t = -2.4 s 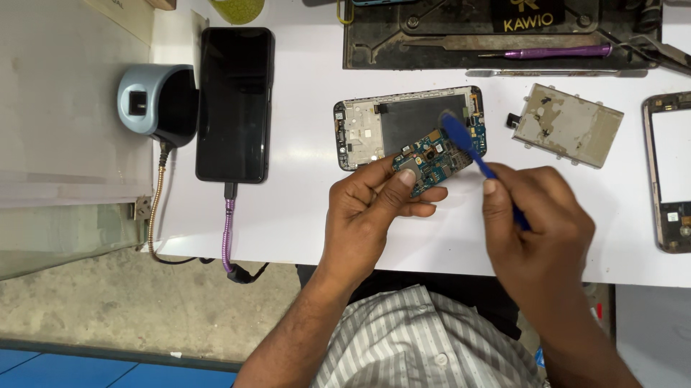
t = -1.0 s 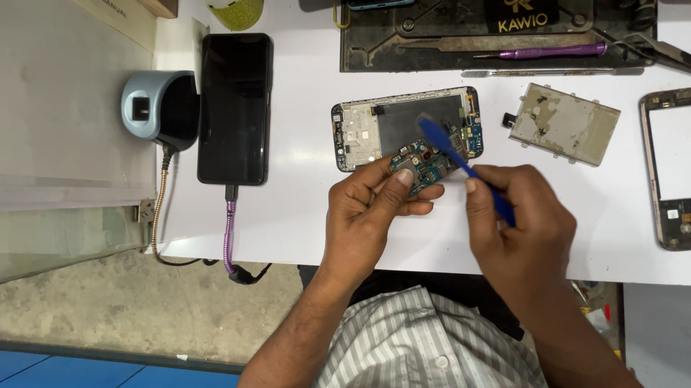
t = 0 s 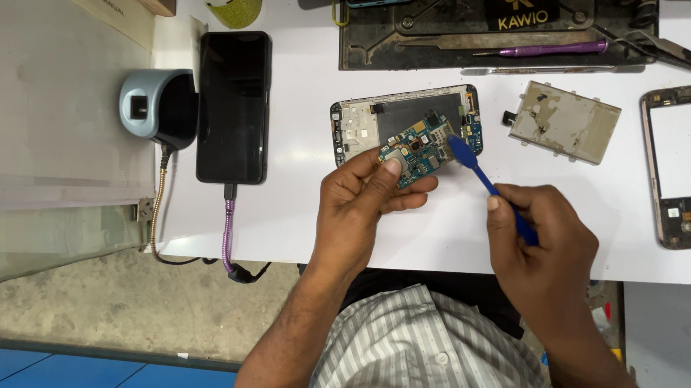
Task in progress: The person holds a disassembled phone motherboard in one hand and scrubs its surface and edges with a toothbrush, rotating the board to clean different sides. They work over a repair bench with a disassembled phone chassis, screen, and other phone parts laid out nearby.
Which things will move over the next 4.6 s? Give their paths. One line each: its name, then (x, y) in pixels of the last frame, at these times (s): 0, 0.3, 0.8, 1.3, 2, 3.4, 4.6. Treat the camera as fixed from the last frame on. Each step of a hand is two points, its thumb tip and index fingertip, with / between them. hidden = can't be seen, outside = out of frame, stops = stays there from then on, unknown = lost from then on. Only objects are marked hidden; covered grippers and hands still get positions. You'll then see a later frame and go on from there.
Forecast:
blue toothbrush: (491, 190) (480, 166) (478, 195) (470, 181) (480, 195) (469, 194) (466, 190)
right hand: (493, 197)/(501, 196) (482, 173)/(492, 172) (479, 201)/(487, 198) (473, 189)/(480, 184) (483, 203)/(490, 202) (469, 204)/(477, 200) (468, 196)/(473, 191)

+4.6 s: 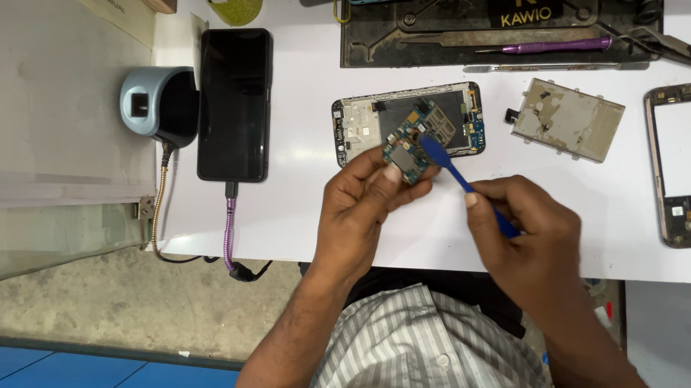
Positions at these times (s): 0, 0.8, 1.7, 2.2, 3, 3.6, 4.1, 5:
blue phone motherboard: (419, 141) (406, 158) (430, 190) (439, 183) (461, 178) (467, 167) (465, 172) (475, 100)
blue toothbrush: (469, 189) (455, 236) (467, 235) (515, 193) (510, 162) (498, 156) (494, 161) (504, 86)
left hand: (391, 168)/(413, 149) (392, 201)/(390, 125) (421, 230)/(429, 153) (448, 234)/(415, 143) (457, 235)/(415, 121) (382, 152)/(295, 71) (370, 140)/(294, 82) (493, 127)/(473, 79)
right hand: (471, 194)/(475, 189) (458, 241)/(457, 237) (471, 239)/(473, 229) (484, 212)/(482, 196) (461, 231)/(473, 154) (454, 217)/(464, 151) (449, 225)/(462, 155) (476, 152)/(480, 115)

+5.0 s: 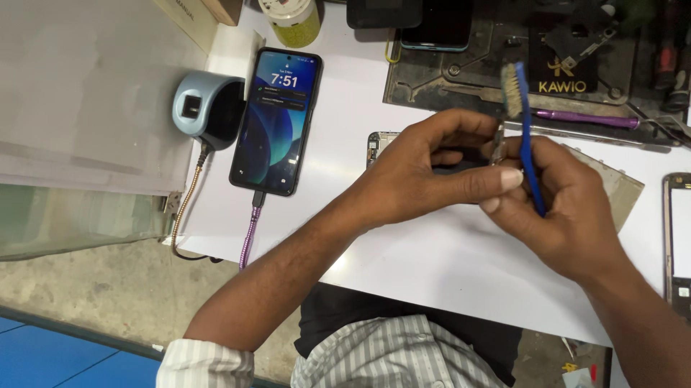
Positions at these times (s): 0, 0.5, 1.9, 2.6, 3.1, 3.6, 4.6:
blue phone motherboard: (498, 151) (474, 136) (476, 173) (472, 184) (469, 191) (471, 189) (455, 175)
blue toothbrush: (526, 142) (565, 146) (601, 158) (530, 174) (540, 169) (520, 182) (538, 168)
left hand: (516, 182)/(499, 131) (483, 188)/(473, 110) (449, 227)/(484, 119) (451, 236)/(487, 130) (443, 241)/(484, 140) (442, 241)/(486, 137) (427, 225)/(475, 114)
right hand: (491, 199)/(499, 164) (560, 165)/(535, 161) (593, 164)/(605, 155) (541, 176)/(557, 164) (549, 168)/(570, 166) (536, 180)/(554, 173) (546, 167)/(563, 164)

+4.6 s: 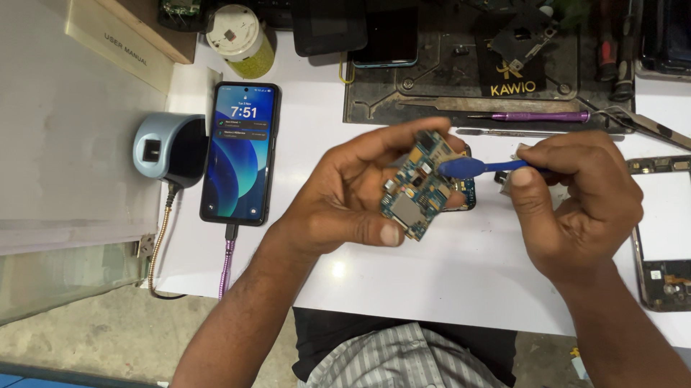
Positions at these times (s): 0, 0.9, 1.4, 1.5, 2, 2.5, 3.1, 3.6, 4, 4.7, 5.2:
blue phone motherboard: (421, 185) (438, 197) (405, 170) (408, 169) (409, 152) (409, 155) (424, 161) (433, 176) (432, 176) (441, 180) (444, 161)
blue toothbrush: (507, 166) (507, 156) (513, 161) (513, 162) (487, 185) (487, 179) (473, 183) (481, 163) (494, 154) (552, 189) (545, 193)
left hand: (397, 239)/(435, 123) (412, 243)/(450, 141) (380, 224)/(414, 115) (383, 222)/(414, 112) (403, 211)/(406, 100) (412, 215)/(402, 100) (430, 216)/(421, 115) (430, 229)/(432, 123) (426, 230)/(432, 120) (426, 229)/(449, 122) (424, 173)/(432, 146)
right hand: (514, 165)/(530, 159) (516, 160)/(530, 154) (519, 162)/(529, 157) (517, 164)/(529, 158) (500, 181)/(511, 173) (499, 177)/(510, 169) (480, 184)/(492, 174) (487, 166)/(503, 160) (499, 158)/(516, 152) (498, 169)/(496, 159) (486, 167)/(487, 169)

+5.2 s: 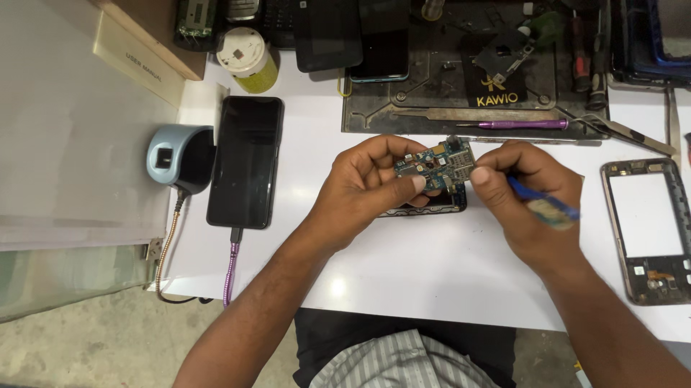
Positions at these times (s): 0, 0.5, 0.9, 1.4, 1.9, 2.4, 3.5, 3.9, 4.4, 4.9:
blue phone motherboard: (437, 168) (431, 171) (433, 169) (443, 157) (428, 167) (430, 191) (433, 182) stops
blue toothbrush: (533, 196) (513, 206) (517, 209) (508, 228) (495, 224) (494, 160) (472, 188) (469, 188) (475, 177) (476, 185)
left hand: (419, 180)/(426, 154) (421, 174)/(423, 162) (423, 180)/(422, 162) (433, 180)/(422, 142) (430, 198)/(420, 117) (415, 232)/(439, 141) (429, 235)/(438, 136) (430, 236)/(440, 138) (430, 239)/(437, 141) (431, 241)/(439, 144)
right hand: (477, 173)/(478, 175) (465, 179)/(468, 180) (469, 177)/(471, 181) (476, 175)/(487, 177) (462, 203)/(486, 161) (503, 161)/(506, 157) (476, 188)/(485, 177) (473, 187)/(483, 177) (479, 175)/(488, 169) (485, 180)/(492, 173)

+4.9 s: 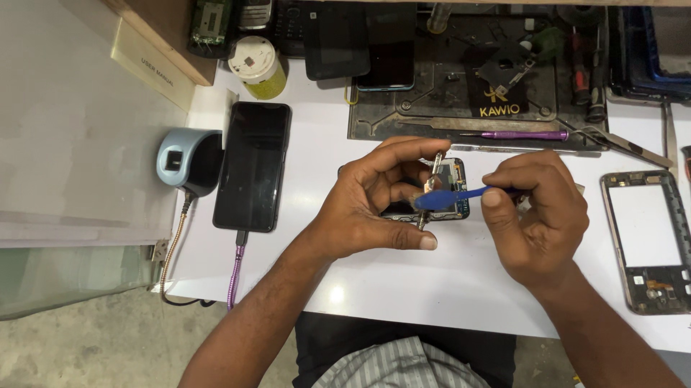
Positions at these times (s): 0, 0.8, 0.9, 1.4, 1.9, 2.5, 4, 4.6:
blue phone motherboard: (431, 191) (428, 189) (430, 190) (429, 190) (431, 191) (430, 193) (418, 195) (415, 193)
blue toothbrush: (477, 193) (481, 194) (486, 185) (481, 182) (486, 174) (487, 176) (492, 170) (493, 168)
left hand: (433, 247)/(442, 152) (433, 245)/(440, 151) (432, 246)/(439, 152) (430, 246)/(437, 153) (425, 246)/(434, 146) (419, 248)/(434, 148) (401, 229)/(435, 153) (391, 224)/(436, 151)
right hand: (486, 188)/(493, 182) (492, 186)/(500, 181) (496, 186)/(504, 179) (491, 184)/(500, 179) (493, 175)/(502, 169) (492, 176)/(501, 169) (501, 170)/(510, 171) (502, 167)/(512, 167)

